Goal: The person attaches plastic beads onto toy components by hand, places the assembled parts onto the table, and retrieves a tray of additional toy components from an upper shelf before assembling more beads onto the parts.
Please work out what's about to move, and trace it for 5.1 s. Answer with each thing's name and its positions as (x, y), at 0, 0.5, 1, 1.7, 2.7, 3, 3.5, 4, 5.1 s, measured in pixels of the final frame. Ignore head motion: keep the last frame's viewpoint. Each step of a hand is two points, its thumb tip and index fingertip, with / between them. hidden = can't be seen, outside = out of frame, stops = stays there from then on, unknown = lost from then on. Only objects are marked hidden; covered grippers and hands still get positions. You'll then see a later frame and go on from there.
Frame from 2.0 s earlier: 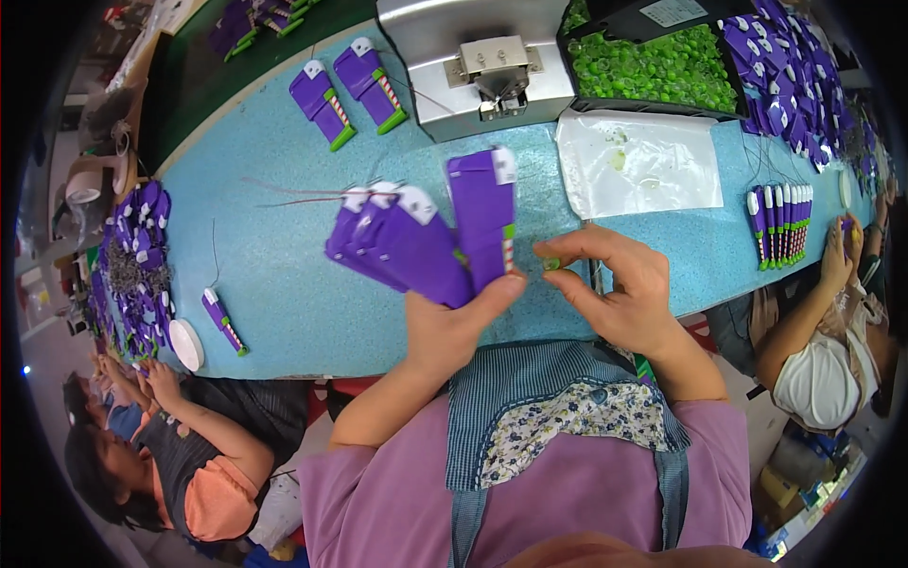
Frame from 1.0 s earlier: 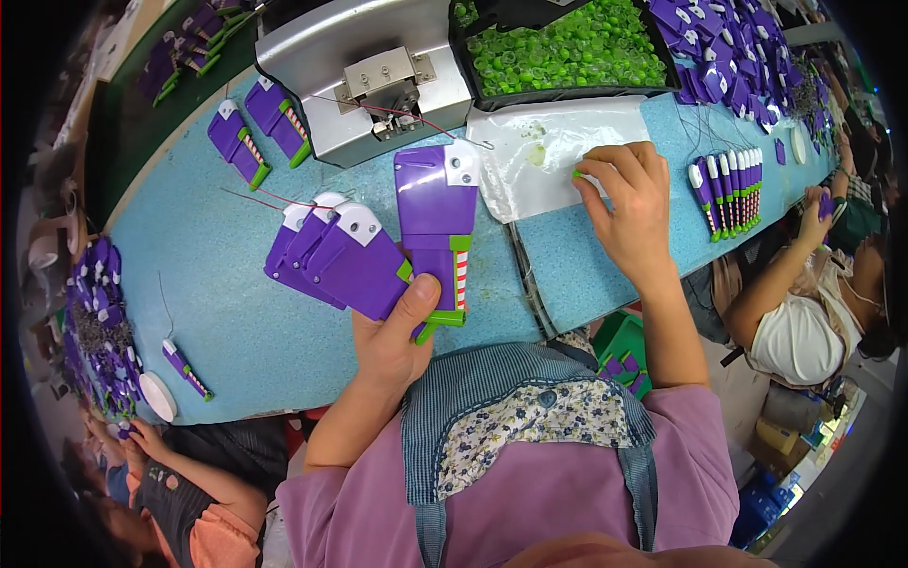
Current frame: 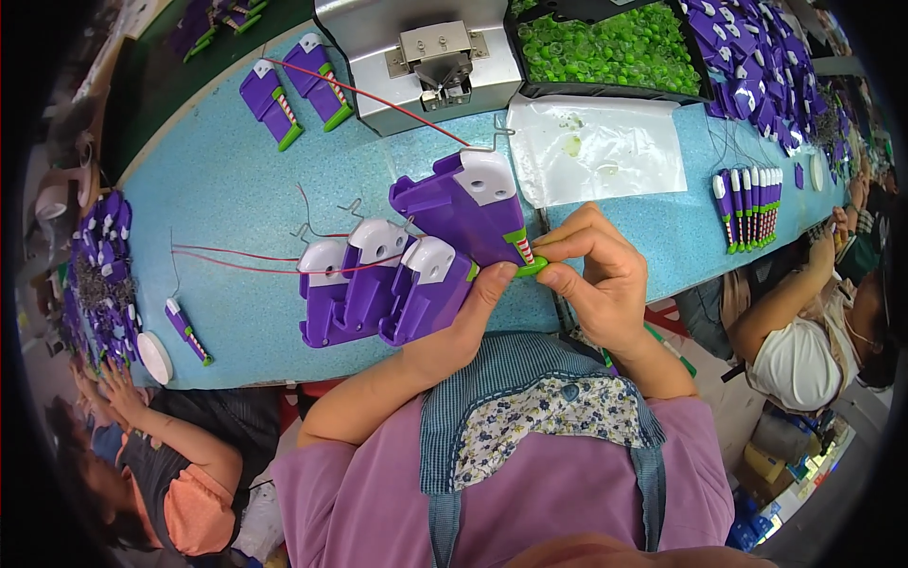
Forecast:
bunch of purple toy wings with wires: (418, 256) (353, 214) (141, 87) (189, 24) stops
purple toy wing with white tip: (270, 102) (270, 102) (270, 102) (270, 102) (449, 203) (458, 198) (460, 213) (481, 225) (239, 112)
purple toy wing with white tip: (318, 81) (318, 81) (318, 81) (318, 81) (318, 81) (318, 81) (318, 81) (318, 81) (285, 97)
green plastic bead: (539, 263) (454, 274) hidden hidden hidden hidden hidden hidden hidden
green plastic bead: hidden hidden hidden hidden (511, 261) (610, 174) (596, 218) (554, 259) hidden
left hand: (513, 270)/(510, 247) (427, 258)/(422, 225) (161, 78)/(167, 80) (272, 83)/(225, 79) (492, 260)/(479, 235) (463, 234)/(482, 221) (515, 262)/(505, 224) (525, 269)/(514, 238) (311, 106)/(300, 108)
right hand: (534, 274)/(540, 259) (552, 191)/(555, 174) (635, 71)/(631, 58) (648, 61)/(653, 51) (514, 272)/(518, 243) (612, 188)/(617, 174) (593, 231)/(596, 212) (554, 272)/(559, 256) (634, 60)/(636, 46)

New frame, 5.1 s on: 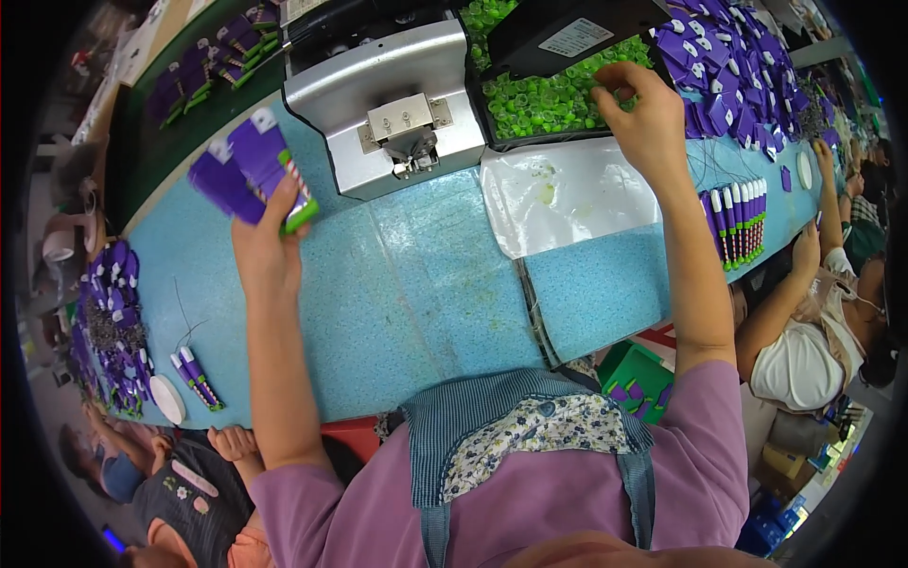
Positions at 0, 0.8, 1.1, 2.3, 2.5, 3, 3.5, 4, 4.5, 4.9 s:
purple toy wing with white tip: (230, 182) (387, 275) (390, 271) (338, 263) (196, 227) (134, 124) hidden hidden hidden hidden
purple toy wing with white tip: (271, 166) (444, 273) (462, 257) (395, 284) (224, 224) (146, 116) hidden hidden hidden hidden
green plastic bead: hidden (495, 318) (578, 218) (466, 303) (281, 270) hidden hidden hidden hidden hidden
left hand: (296, 175)/(286, 175) (479, 321)/(469, 288) (464, 296)/(461, 266) (442, 316)/(443, 285) (258, 238)/(267, 230) (157, 115)/(151, 131) (169, 121)/(161, 115) unknown
right hand: (601, 94)/(602, 79) (496, 332)/(495, 308) (580, 230)/(585, 215) (516, 301)/(525, 281) (568, 249)/(573, 244) (585, 257)/(589, 253) (557, 257)/(569, 262) (620, 302)/(652, 327) unknown

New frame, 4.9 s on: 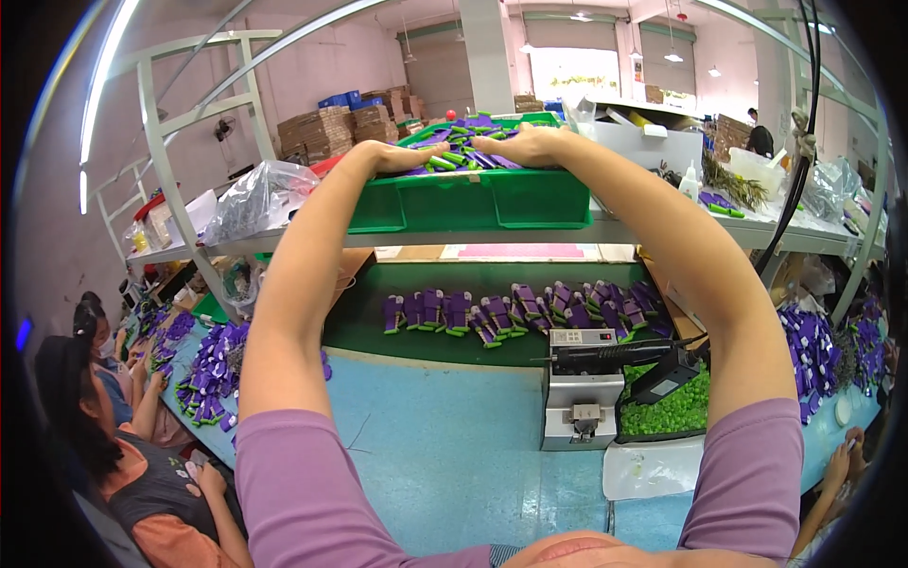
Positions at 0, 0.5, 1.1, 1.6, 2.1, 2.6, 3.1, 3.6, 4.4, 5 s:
bunch of purple and green toy parts: (457, 149) (457, 149) (468, 143) (486, 130) (495, 122) (484, 122) (470, 102) (461, 96) (435, 365) (492, 430)
left hand: (452, 147)/(430, 163) (466, 118)/(452, 145) (486, 106)/(479, 136) (499, 87)/(510, 126) (512, 75)/(524, 104) (491, 58)/(506, 81) (461, 21)/(482, 38) outside (354, 335)/(374, 326) (454, 409)/(443, 399)
right hand: (467, 143)/(523, 127) (442, 156)/(468, 140) (433, 150)/(480, 118) (454, 159)/(476, 128) (466, 141)/(477, 127) (471, 111)/(475, 97) (452, 70)/(441, 59) (418, 40)/(415, 23) (394, 386)/(369, 344) (468, 450)/(468, 410)

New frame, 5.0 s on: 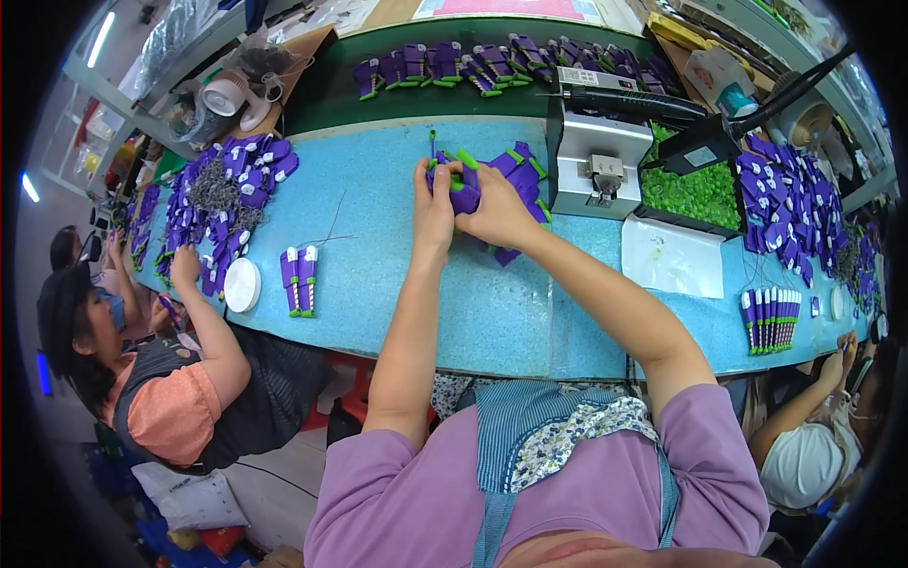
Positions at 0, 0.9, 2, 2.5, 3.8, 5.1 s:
handful of green plastic beads: hidden hidden hidden (721, 205) (597, 250) (597, 250)
purple toy part with green tip: hidden (465, 293) (465, 293) (464, 282) (566, 270) (589, 281)
green plastic bead: hidden hidden hidden hidden (606, 286) (674, 266)
left hand: (438, 168)/(424, 161) (454, 275)/(408, 232) (479, 269)/(460, 247) (481, 295)/(477, 277) (588, 289)/(583, 266) (599, 296)/(602, 276)
right hand: (460, 218)/(455, 168) (542, 296)/(538, 233) (673, 181)/(674, 174) (729, 161)/(714, 171) (595, 298)/(601, 274) (677, 280)/(680, 270)

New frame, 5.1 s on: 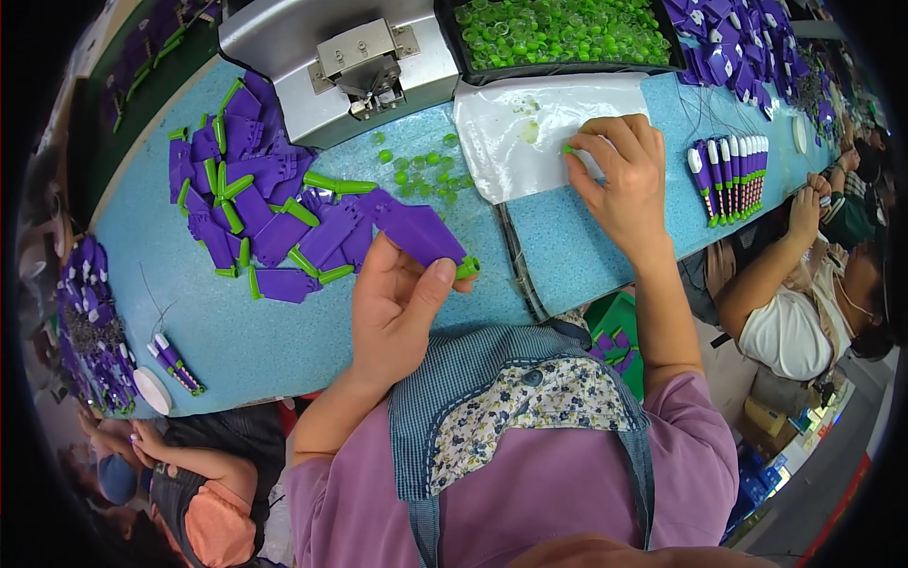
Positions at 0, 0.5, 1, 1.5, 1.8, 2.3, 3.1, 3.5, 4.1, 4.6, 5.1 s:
purple toy part with green tip: (423, 236) (436, 274) (427, 270) (415, 290) (415, 290) hidden hidden hidden hidden hidden hidden
purple toy part with green tip: (329, 234) (329, 234) (329, 234) (329, 234) (322, 220) (398, 251) (429, 243) (417, 238) (447, 256) (394, 271) (422, 298)
green plastic bead: (567, 148) (521, 263) (482, 291) (433, 324) (433, 324) hidden hidden hidden hidden hidden hidden
green plastic bead: hidden hidden hidden hidden (484, 208) (458, 277) (483, 275) (570, 148) (527, 266) (436, 304) (435, 336)
left hand: (443, 265)/(439, 224) (469, 286)/(449, 262) (452, 296)/(441, 272) (358, 278)/(341, 256) (332, 245)/(314, 224) (451, 288)/(424, 255) (467, 273)/(458, 248) (417, 262)/(436, 239) (479, 284)/(459, 248) (407, 295)/(395, 270) (366, 231)/(341, 210)
right hand: (580, 159)/(582, 145) (523, 275)/(524, 250) (489, 297)/(496, 284) (483, 190)/(474, 182) (499, 210)/(485, 200) (470, 280)/(457, 256) (489, 283)/(491, 257) (582, 159)/(583, 144) (525, 281)/(522, 260) (472, 263)/(477, 247) (464, 204)/(455, 193)

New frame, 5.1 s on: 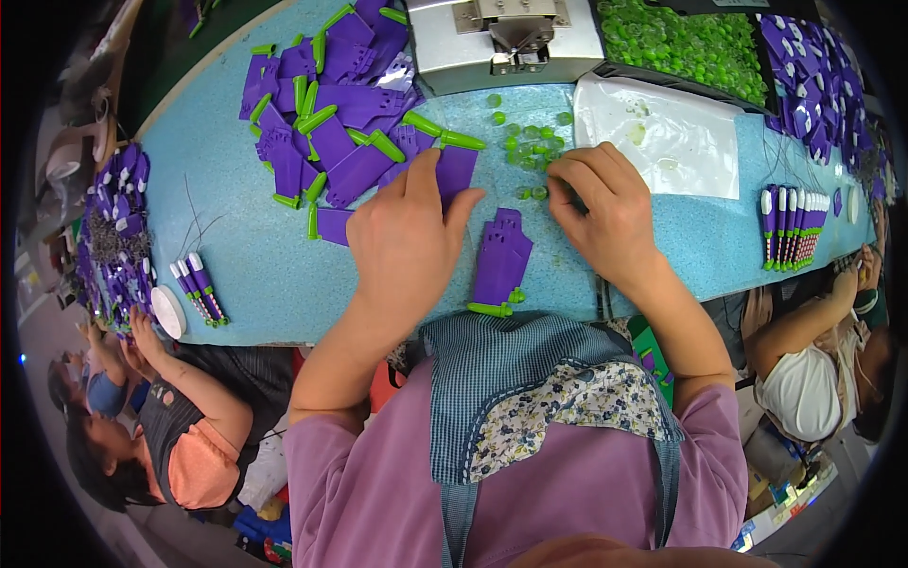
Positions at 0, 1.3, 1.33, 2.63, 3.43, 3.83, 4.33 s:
purple toy part with green tip: (455, 170) (527, 209) (530, 210) (516, 237) (448, 263) hidden hidden
purple toy part with green tip: (406, 184) (406, 184) (406, 184) (406, 184) (379, 192) (472, 208) (512, 216)
green plastic bead: hidden (570, 255) (572, 252) (569, 269) (458, 302) hidden hidden
green plastic bead: hidden hidden hidden hidden hidden (551, 239) (554, 263)
left hand: (457, 187)/(436, 161) (560, 242)/(556, 197) (558, 238)/(556, 198) (538, 269)/(533, 238) (401, 206)/(377, 178) (458, 228)/(459, 211) (543, 256)/(537, 230)
right hand: (561, 185)/(558, 172) (578, 263)/(593, 239) (585, 256)/(600, 233) (568, 280)/(578, 266) (571, 205)/(566, 190) (557, 249)/(559, 215) (555, 272)/(559, 241)

